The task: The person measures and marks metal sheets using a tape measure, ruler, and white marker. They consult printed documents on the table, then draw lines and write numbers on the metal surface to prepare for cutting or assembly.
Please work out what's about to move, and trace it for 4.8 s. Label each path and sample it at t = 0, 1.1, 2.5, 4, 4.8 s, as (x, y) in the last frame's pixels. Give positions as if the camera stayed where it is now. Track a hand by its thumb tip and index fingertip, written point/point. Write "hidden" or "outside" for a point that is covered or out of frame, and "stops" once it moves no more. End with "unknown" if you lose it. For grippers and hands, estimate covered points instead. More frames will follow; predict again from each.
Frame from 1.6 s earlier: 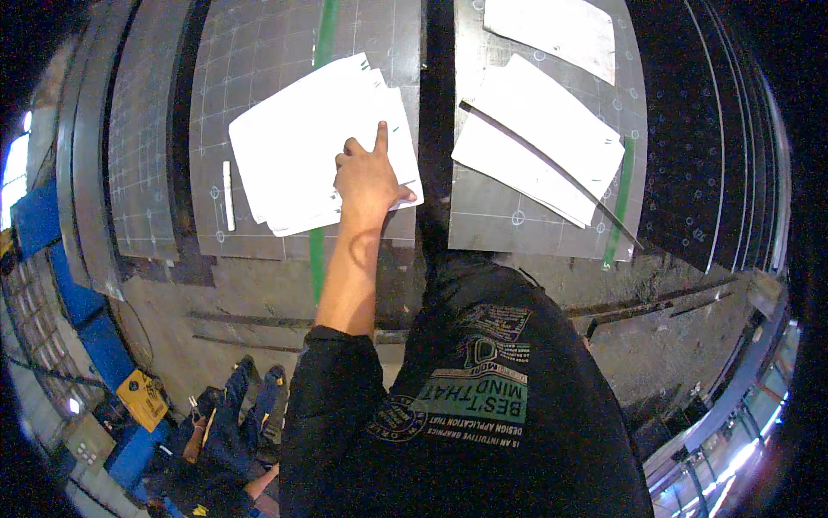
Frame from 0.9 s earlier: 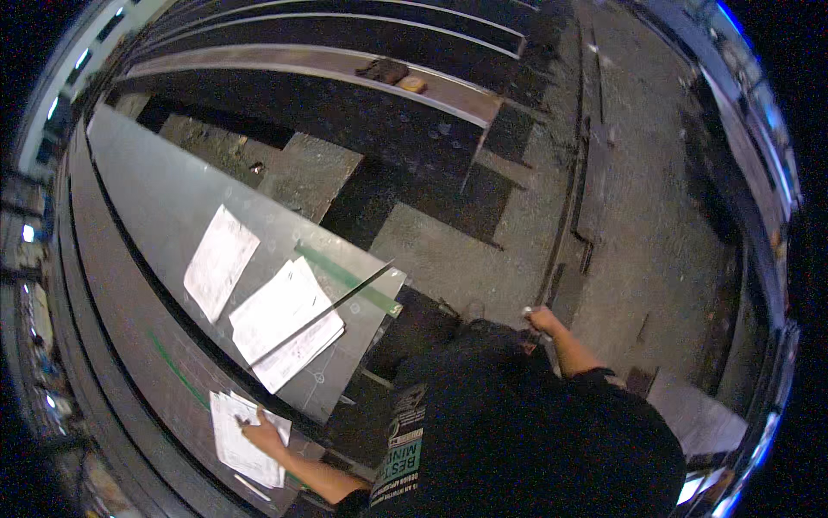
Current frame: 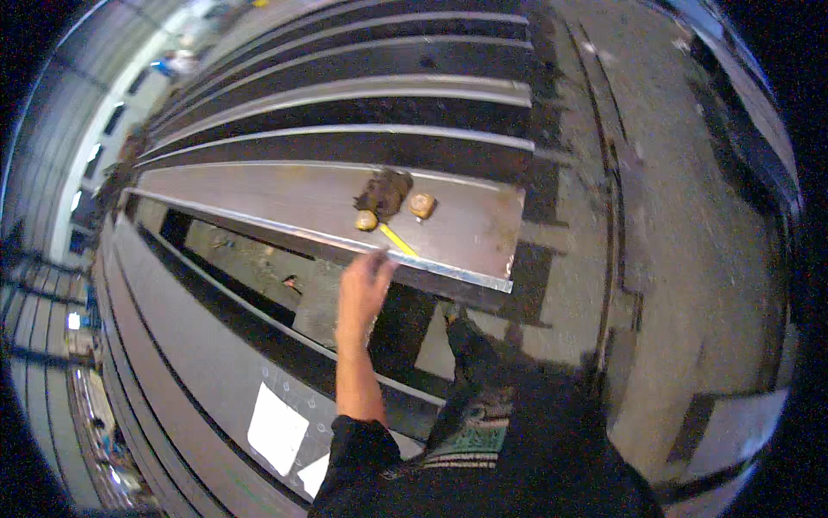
steel L-shaped square ruler: (388, 459) (388, 459) (388, 459) (322, 428) (454, 244)
white chalk marker stick: hidden (589, 310) hidden (609, 285) (556, 242)
left hand: (402, 258)/(393, 245) (382, 247)/(378, 246) (527, 437)/(537, 438) (318, 421)/(314, 416) (436, 238)/(429, 237)
right hand: (592, 395)/(590, 400) (584, 297)/(587, 305) (603, 256)/(609, 258) (585, 311)/(587, 308) (548, 243)/(547, 256)

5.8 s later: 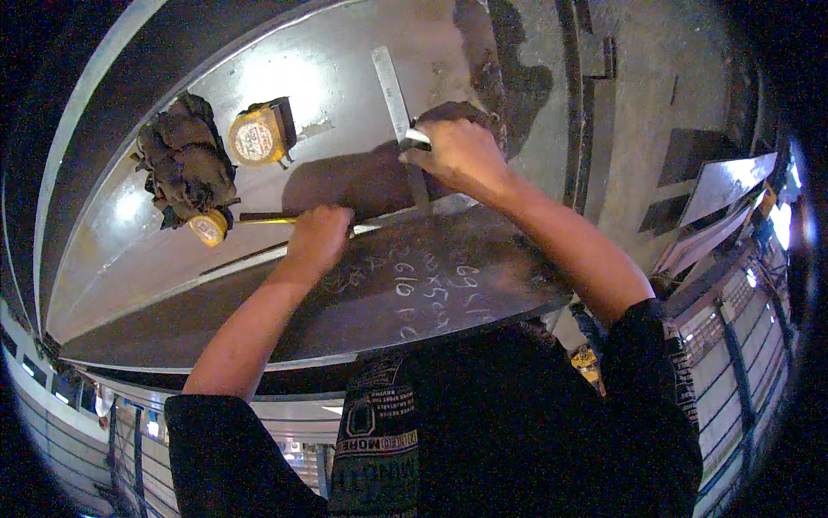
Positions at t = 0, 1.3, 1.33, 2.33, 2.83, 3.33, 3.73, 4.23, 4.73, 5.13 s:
steel L-shaped square ruler: (409, 162) (416, 154) (413, 149) (404, 172) (411, 169) (412, 169) (415, 168) (430, 169) (418, 165) (411, 170)
white chalk marker stick: (418, 136) (430, 142) (427, 145) (434, 194) (438, 191) (438, 190) (440, 188) (452, 189) (444, 193) (439, 194)
left hand: (340, 228)/(339, 227) (334, 235)/(337, 223) (331, 236)/(333, 224) (325, 247)/(332, 232) (336, 239)/(335, 228) (334, 239)/(339, 226) (328, 239)/(335, 226) (341, 236)/(343, 231) (337, 238)/(337, 234) (329, 242)/(335, 230)
right hand: (407, 162)/(422, 140) (419, 163)/(431, 141) (414, 168)/(421, 144) (431, 207)/(439, 195) (435, 204)/(443, 192) (436, 202)/(445, 193) (435, 203)/(445, 192) (439, 202)/(450, 193) (439, 206)/(448, 194) (433, 208)/(443, 196)

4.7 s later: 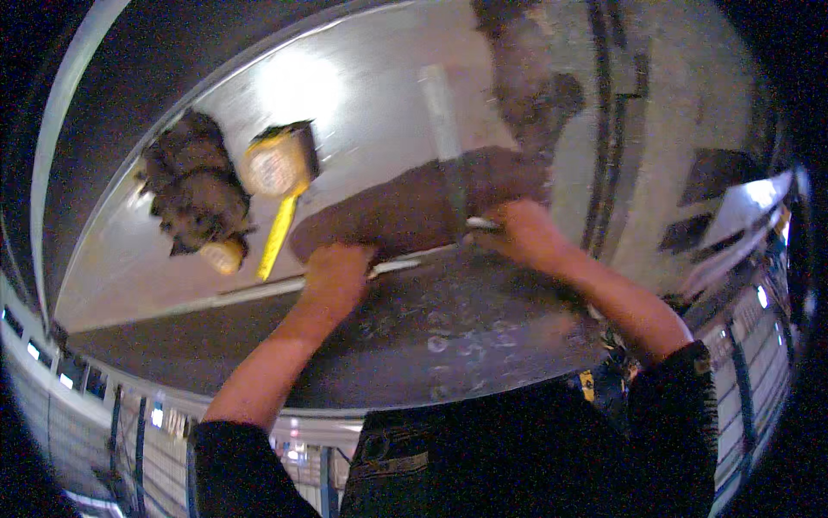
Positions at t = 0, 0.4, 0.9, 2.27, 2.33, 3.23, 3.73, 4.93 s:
white chalk marker stick: (483, 224) (478, 225) (479, 224) (508, 216) (518, 214) (567, 216) (570, 198) (473, 91)
left hand: (366, 264)/(366, 259) (358, 267)/(365, 255) (359, 266)/(366, 254) (360, 258)/(364, 243) (359, 258)/(365, 243) (360, 263)/(362, 246) (358, 263)/(361, 243) (361, 261)/(366, 249)
right hand: (477, 238)/(486, 225) (472, 241)/(481, 226) (475, 238)/(483, 225) (495, 235)/(496, 212) (510, 229)/(511, 208) (558, 221)/(562, 221) (567, 205)/(562, 208) (487, 135)/(506, 116)

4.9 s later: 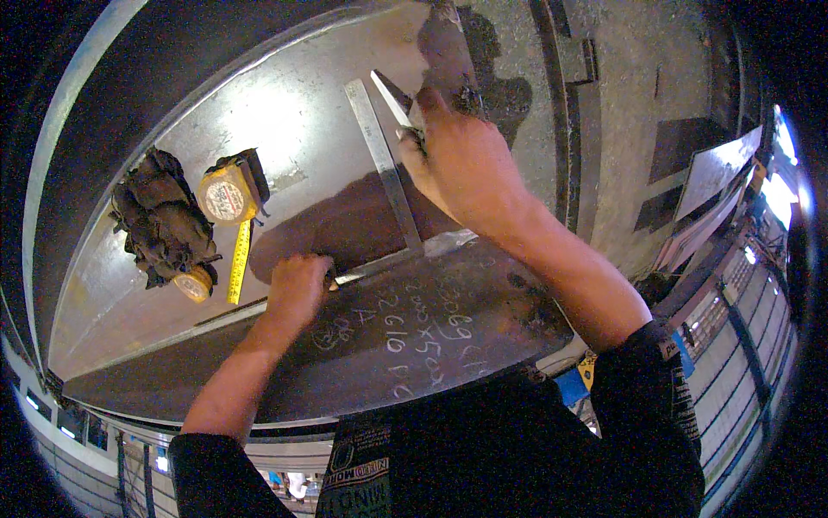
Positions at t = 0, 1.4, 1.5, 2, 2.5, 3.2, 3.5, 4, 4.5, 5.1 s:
steel L-shaped square ruler: (402, 210) (401, 209) (401, 208) (399, 204) (403, 210) (260, 249) (91, 161) (430, 31) (408, 51) (462, 33)
white chalk marker stick: (392, 100) (377, 99) (377, 100) (407, 191) (426, 249) (517, 123) (552, 71) (630, 127) (573, 88) (614, 107)
large yellow tape measure: (233, 192) (233, 192) (233, 192) (233, 192) (233, 192) (233, 192) (233, 192) (233, 192) (261, 178) (225, 228)
left hand: (321, 280)/(325, 268) (321, 280)/(325, 269) (321, 280)/(327, 267) (320, 280)/(327, 267) (322, 282)/(327, 268) (202, 335)/(193, 305) (104, 311)/(115, 280) (234, 146)/(221, 122) (272, 221)/(281, 181) (241, 239)/(201, 213)
right hand: (410, 139)/(428, 117) (395, 137)/(409, 116) (395, 141)/(409, 121) (426, 225)/(434, 200) (440, 273)/(443, 257) (546, 150)/(552, 105) (505, 131)/(504, 87) (560, 153)/(548, 136) (539, 110)/(522, 112) (585, 127)/(576, 119)

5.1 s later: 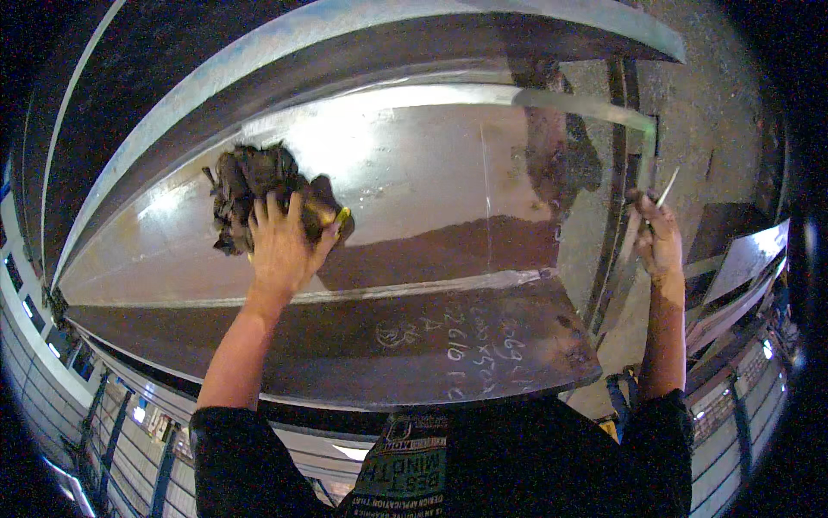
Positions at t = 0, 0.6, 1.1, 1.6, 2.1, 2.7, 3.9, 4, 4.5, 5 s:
steel L-shaped square ruler: (556, 101) (450, 65) (409, 67) (409, 63) (426, 67) (453, 68) (451, 65) (452, 66) (453, 69) (467, 74)
white chalk marker stick: (666, 189) (496, 115) (561, 157) (551, 170) (518, 177) (496, 170) (480, 230) (480, 230) (481, 230) (491, 227)
large yellow tape measure: (320, 215) (298, 247) (283, 269) stops
dark crumpled rag: (255, 192) (243, 225) stops
left hand: (330, 230)/(298, 195) (327, 104)/(346, 109) (300, 105)/(309, 105) (302, 101)/(307, 100) (316, 97)/(323, 96) (339, 92)/(341, 92) (331, 91)/(337, 89) (334, 91)/(337, 90) (338, 94)/(343, 93) (353, 91)/(352, 98)
right hand: (640, 203)/(633, 195) (474, 150)/(473, 152) (542, 176)/(546, 181) (546, 191)/(546, 190) (515, 191)/(518, 173) (489, 191)/(499, 179) (490, 247)/(498, 228) stops

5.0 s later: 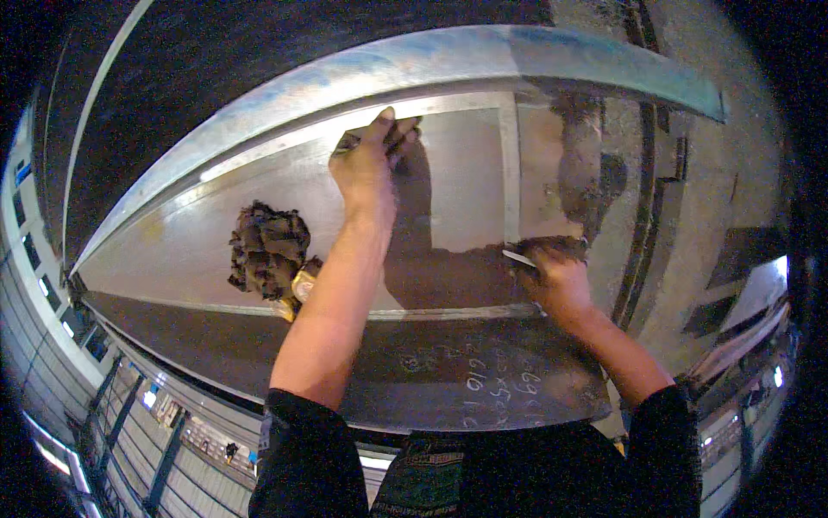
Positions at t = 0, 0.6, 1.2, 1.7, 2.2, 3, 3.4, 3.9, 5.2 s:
steel L-shaped square ruler: (505, 101) (493, 103) (494, 133) (485, 88) (488, 96) stops
white chalk marker stick: (519, 258) (514, 271) (521, 304) (523, 299) (520, 271) (538, 152) (526, 121) (534, 129) (517, 122)
left hand: (387, 114)/(386, 121) (373, 122)/(380, 121) (370, 107)/(373, 106) (371, 112)/(372, 112) (377, 116)/(374, 115) (377, 117)/(377, 120) stops
right hand: (521, 274)/(530, 259) (523, 286)/(533, 266) (533, 314)/(534, 294) (534, 309)/(536, 290) (540, 293)/(540, 273) (544, 192)/(559, 181) (535, 162)/(554, 142) (548, 180)/(565, 146) (525, 179)/(532, 147)

